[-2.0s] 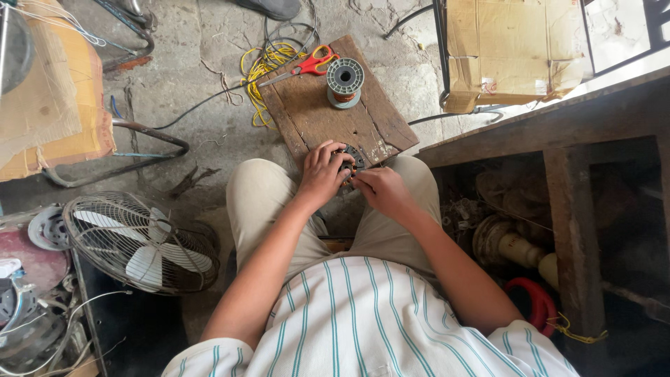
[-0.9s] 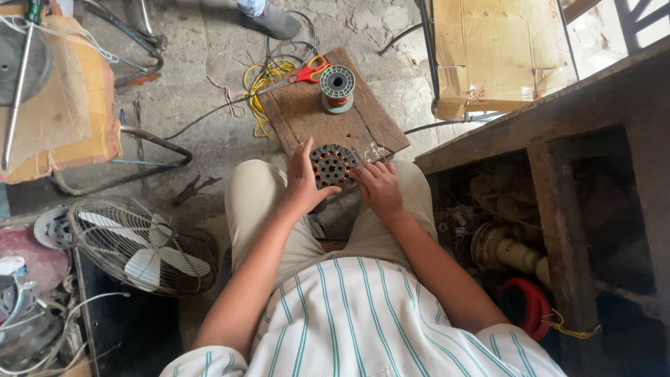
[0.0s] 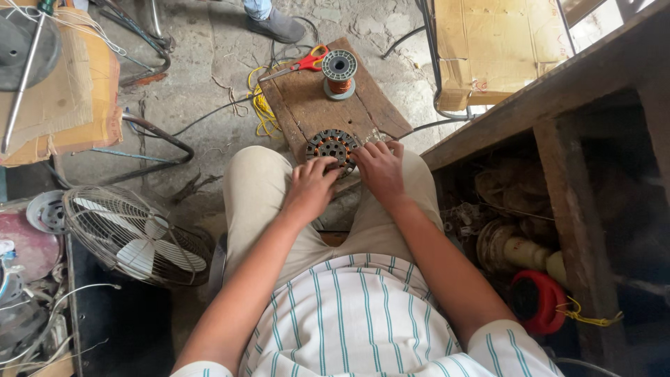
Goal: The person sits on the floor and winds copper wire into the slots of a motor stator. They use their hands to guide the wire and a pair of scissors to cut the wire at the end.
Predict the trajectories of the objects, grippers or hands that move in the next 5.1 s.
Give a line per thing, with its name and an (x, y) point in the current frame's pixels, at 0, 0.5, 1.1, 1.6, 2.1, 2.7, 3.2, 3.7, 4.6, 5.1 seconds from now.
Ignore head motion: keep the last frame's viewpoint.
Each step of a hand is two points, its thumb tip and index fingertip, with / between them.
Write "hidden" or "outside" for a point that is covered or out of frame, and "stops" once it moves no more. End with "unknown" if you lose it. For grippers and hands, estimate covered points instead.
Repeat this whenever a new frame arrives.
round motor stator with copper windings: (332, 153) (329, 156) (329, 154) (333, 151) (332, 150) (326, 153) (329, 152) (327, 143) (335, 139) (337, 141)
left hand: (334, 192)/(340, 166) (343, 201)/(342, 167) (344, 196)/(342, 167) (364, 189)/(361, 169) outside outside (542, 136)/(531, 148) (325, 150)/(326, 128) (343, 156)/(337, 130) (348, 155)/(339, 132)
right hand: (352, 157)/(356, 155) (351, 157)/(354, 156) (347, 158)/(353, 156) (343, 158)/(349, 156) (338, 155)/(345, 153) (330, 153)/(337, 154) (344, 159)/(348, 156) (339, 147)/(342, 140) (340, 139)/(341, 132) (344, 136)/(347, 131)

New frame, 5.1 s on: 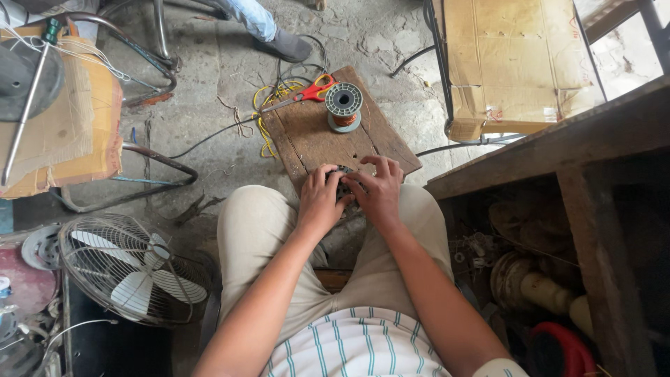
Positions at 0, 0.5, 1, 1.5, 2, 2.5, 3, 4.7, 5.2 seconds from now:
right hand: (347, 182)/(350, 176) (355, 186)/(361, 180) (366, 193)/(371, 190) (356, 205)/(357, 195) outside outside outside unknown

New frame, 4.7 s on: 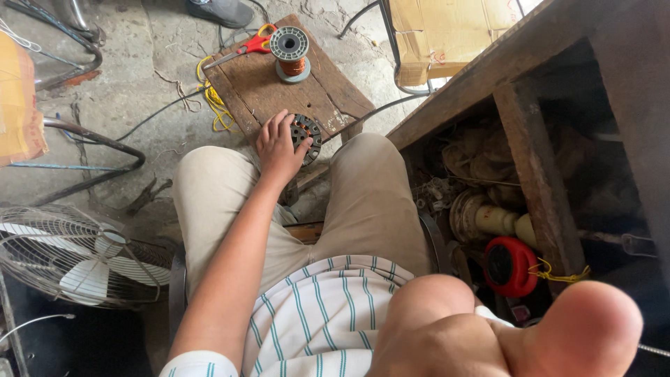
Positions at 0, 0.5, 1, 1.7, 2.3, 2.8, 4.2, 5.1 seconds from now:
left hand: (310, 140)/(291, 114) (311, 143)/(292, 117) (309, 145)/(293, 118) (311, 148)/(296, 119) (310, 154)/(298, 120) (311, 156)/(297, 121) (313, 156)/(300, 122) (314, 159)/(305, 124)

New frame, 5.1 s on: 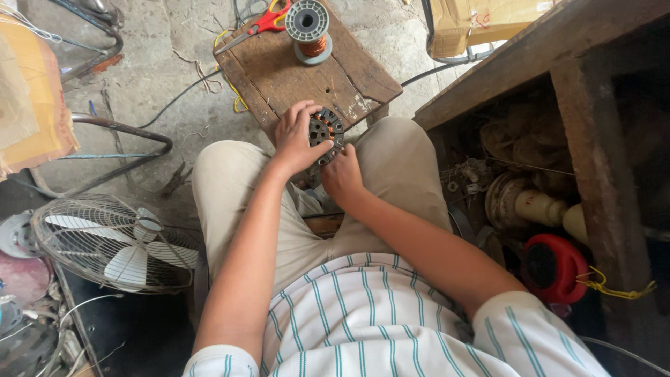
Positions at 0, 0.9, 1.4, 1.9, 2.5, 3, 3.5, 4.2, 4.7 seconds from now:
left hand: (329, 146)/(318, 108) (326, 144)/(311, 107) (324, 149)/(313, 108) (328, 149)/(311, 105) (327, 148)/(311, 105) (325, 144)/(309, 105) (325, 143)/(308, 106) (321, 136)/(294, 110) (323, 136)/(295, 109)
right hand: (330, 172)/(332, 172) (322, 158)/(323, 156) (333, 143)/(331, 140) (340, 148)/(343, 144) (345, 153)/(343, 151) (343, 174)/(338, 161) (336, 178)/(328, 162) (340, 159)/(331, 153) (333, 157)/(329, 152)

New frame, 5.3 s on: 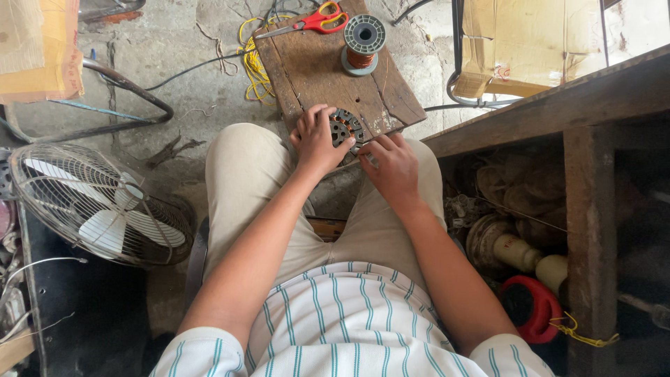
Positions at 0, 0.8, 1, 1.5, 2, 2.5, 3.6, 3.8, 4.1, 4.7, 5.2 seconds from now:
right hand: (362, 158)/(363, 154) (355, 147)/(356, 139) (359, 144)/(362, 137) (363, 141)/(363, 137) (367, 140)/(365, 126) (369, 145)/(365, 139) (367, 148)/(369, 133) (364, 149)/(367, 134) (372, 137)/(370, 121) (361, 35)/(361, 16) (422, 128)/(427, 118)

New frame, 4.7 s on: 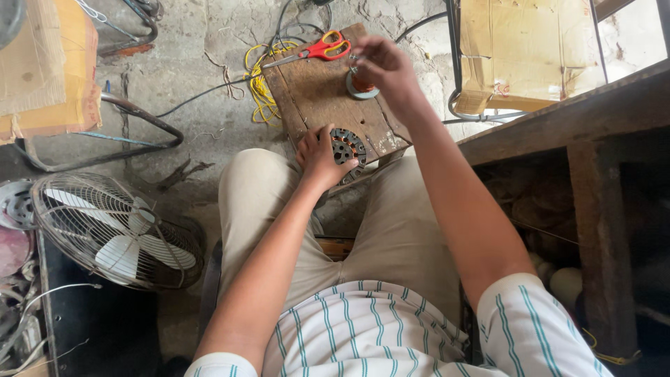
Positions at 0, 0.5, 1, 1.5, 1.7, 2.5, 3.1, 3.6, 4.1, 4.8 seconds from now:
red and yellow handled scissors: (310, 52) (310, 52) (310, 52) (310, 52) (310, 52) (310, 52) (310, 52) (310, 52) (310, 52) (311, 67)
left hand: (354, 164)/(329, 124) (354, 165)/(331, 125) (355, 164)/(331, 124) (354, 166)/(332, 125) (354, 165)/(331, 125) (350, 170)/(347, 154) (351, 165)/(349, 158) (368, 161)/(367, 157) (359, 154)/(363, 151) (359, 153)/(368, 153)
right hand: (363, 64)/(363, 46) (426, 149)/(430, 139) (386, 172)/(379, 147) (364, 174)/(362, 158) (364, 172)/(366, 166) (367, 165)/(372, 159) (373, 169)/(373, 163) (380, 166)/(377, 161) (335, 105)/(319, 89) (324, 69)/(323, 59)

